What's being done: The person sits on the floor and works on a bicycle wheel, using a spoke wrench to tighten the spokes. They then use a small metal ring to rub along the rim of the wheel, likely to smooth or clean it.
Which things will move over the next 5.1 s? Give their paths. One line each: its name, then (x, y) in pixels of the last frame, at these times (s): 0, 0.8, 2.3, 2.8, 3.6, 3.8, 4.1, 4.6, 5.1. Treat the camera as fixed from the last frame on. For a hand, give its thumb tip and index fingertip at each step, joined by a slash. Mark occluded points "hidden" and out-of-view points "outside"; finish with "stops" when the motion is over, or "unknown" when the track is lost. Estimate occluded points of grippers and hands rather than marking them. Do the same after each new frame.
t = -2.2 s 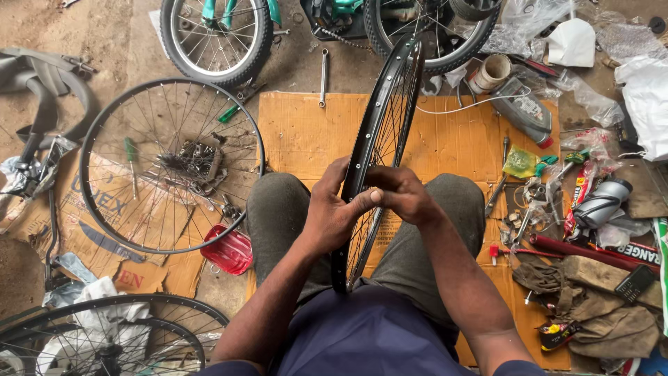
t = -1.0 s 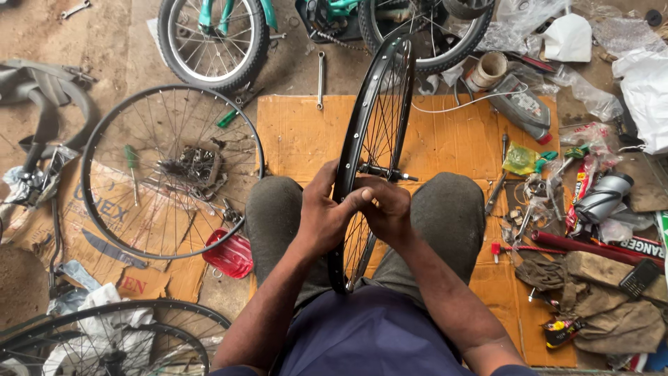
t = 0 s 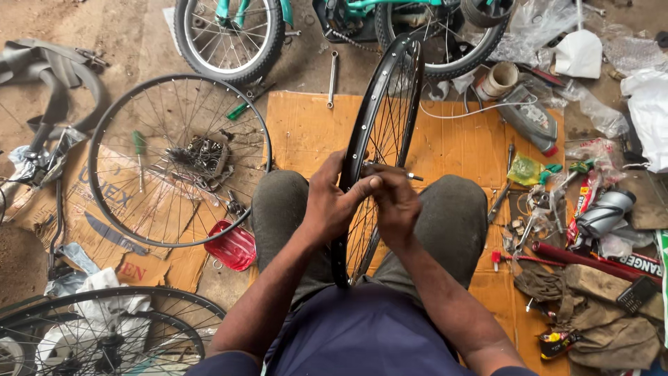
left hand: (377, 184)/(361, 157) (390, 181)/(371, 137) (370, 173)/(353, 143) (364, 171)/(348, 147) (370, 203)/(342, 159) (382, 195)/(365, 151) (381, 194)/(363, 154) (376, 193)/(358, 158) (377, 198)/(360, 160)
right hand: (370, 188)/(373, 177) (369, 197)/(363, 192) (350, 204)/(353, 193) (339, 183)/(348, 181) (356, 197)/(347, 178) (367, 196)/(353, 178) (354, 193)/(364, 178) (359, 203)/(350, 187) (347, 194)/(348, 193)

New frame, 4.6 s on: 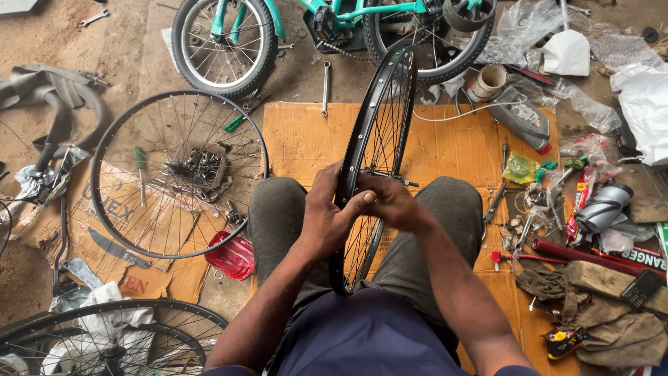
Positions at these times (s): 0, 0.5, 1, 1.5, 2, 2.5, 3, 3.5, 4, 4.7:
black spoked bicycle wheel: (375, 169) (378, 171) (376, 172) (376, 173) (369, 174) (368, 169) (367, 176) (366, 182) (369, 166) (370, 172)
small metal ring spoke wrench: hidden hidden (366, 191) (363, 191) (359, 191) (355, 191) (357, 186) (359, 181) (361, 176) hidden
left hand: (370, 195)/(351, 162) (372, 200)/(353, 164) (362, 217)/(342, 183) (366, 201)/(347, 166) (361, 188)/(346, 162) (359, 199)/(345, 173) (365, 198)/(337, 157) (364, 197)/(345, 164) (363, 213)/(345, 181) (369, 174)/(354, 144)
right hand: (355, 206)/(346, 191) (344, 198)/(345, 197) (366, 202)/(375, 194) (357, 194)/(350, 180) (342, 199)/(351, 184) (352, 201)/(358, 192) (353, 190)/(342, 173) (344, 190)/(357, 196) (358, 189)/(365, 179) (352, 191)/(358, 182)

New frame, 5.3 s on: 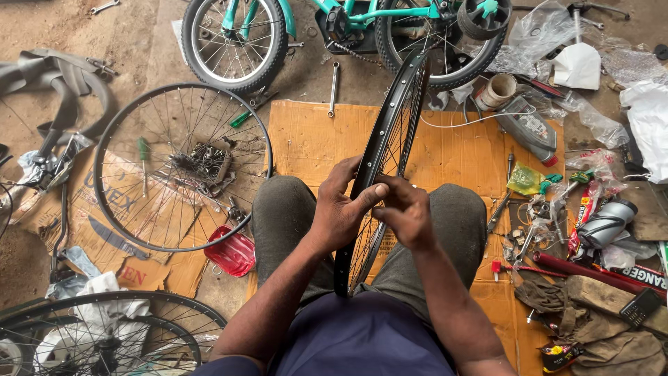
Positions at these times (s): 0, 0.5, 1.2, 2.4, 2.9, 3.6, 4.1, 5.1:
left hand: (384, 190)/(372, 157) (385, 189)/(374, 159) (380, 193)/(366, 162) (378, 203)/(360, 159) (373, 205)/(360, 169) (380, 207)/(364, 168) (386, 211)/(369, 171) (375, 205)/(355, 164)
right hand: (379, 208)/(372, 182) (367, 192)/(375, 185) (359, 208)/(370, 198) (364, 197)/(351, 175) (346, 195)/(369, 200) (362, 204)/(366, 184) (352, 201)/(353, 190) (360, 214)/(355, 190)

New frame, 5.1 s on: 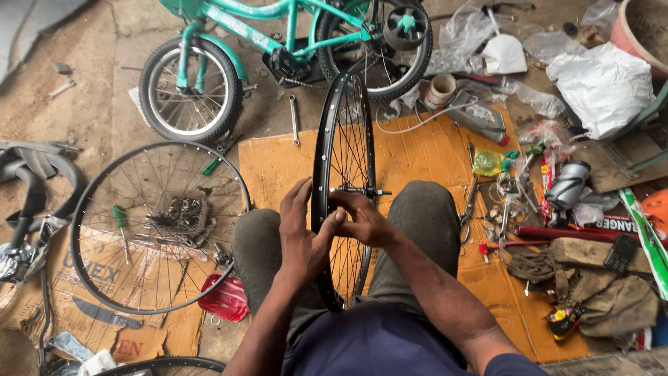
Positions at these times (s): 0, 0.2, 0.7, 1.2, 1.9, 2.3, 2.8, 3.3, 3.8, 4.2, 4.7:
small metal ring spoke wrench: hidden (331, 190) (327, 191) hidden hidden (345, 204) hidden hidden hidden hidden hidden
left hand: (338, 212)/(310, 179) (336, 213)/(312, 184) (335, 203)/(315, 184) (340, 227)/(309, 194) (345, 203)/(321, 175) (344, 222)/(321, 196) (344, 206)/(313, 171) (337, 207)/(315, 180) (344, 215)/(319, 182) (355, 229)/(331, 193) (345, 210)/(323, 190)
right hand: (328, 224)/(319, 204) (321, 223)/(322, 200) (325, 209)/(331, 203) (328, 211)/(320, 203) (321, 210)/(329, 206) (341, 213)/(343, 210) (333, 204)/(319, 197) (314, 208)/(331, 207) (339, 220)/(328, 216) (341, 235)/(333, 219) (324, 228)/(327, 221)

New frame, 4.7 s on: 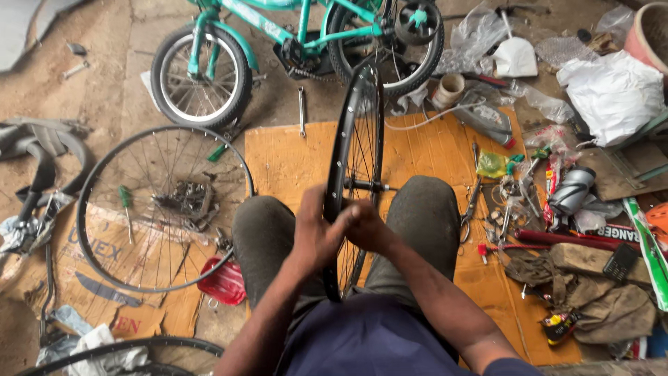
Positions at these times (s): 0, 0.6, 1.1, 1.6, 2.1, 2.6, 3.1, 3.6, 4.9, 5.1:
left hand: (356, 208)/(335, 187) (350, 211)/(322, 179) (349, 213)/(326, 180) (345, 202)/(320, 172) (353, 204)/(329, 171) (351, 218)/(325, 185) (352, 208)/(326, 173) (350, 200)/(331, 171) (351, 197)/(335, 175) (352, 202)/(337, 182)
right hand: (332, 225)/(335, 219) (344, 208)/(336, 199) (344, 211)/(334, 195) (336, 224)/(331, 207) (330, 211)/(329, 206) (349, 212)/(353, 204) (343, 204)/(335, 202) (325, 210)/(338, 199) stops

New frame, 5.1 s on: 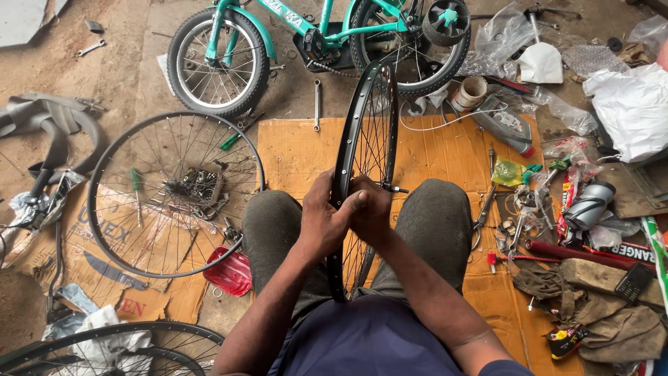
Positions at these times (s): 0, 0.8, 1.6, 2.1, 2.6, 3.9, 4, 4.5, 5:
left hand: (363, 193)/(348, 172) (356, 184)/(333, 154) (355, 203)/(341, 174) (360, 207)/(332, 172) (369, 223)/(331, 180) (354, 189)/(337, 156) (353, 204)/(333, 171) (363, 197)/(344, 166) (360, 200)/(345, 175)
right hand: (337, 196)/(347, 195) (342, 200)/(343, 199) (352, 218)/(353, 207) (350, 195)/(348, 184) (361, 215)/(339, 186) (364, 181)/(368, 177) (353, 188)/(355, 182) (351, 222)/(349, 205) (339, 214)/(346, 204)

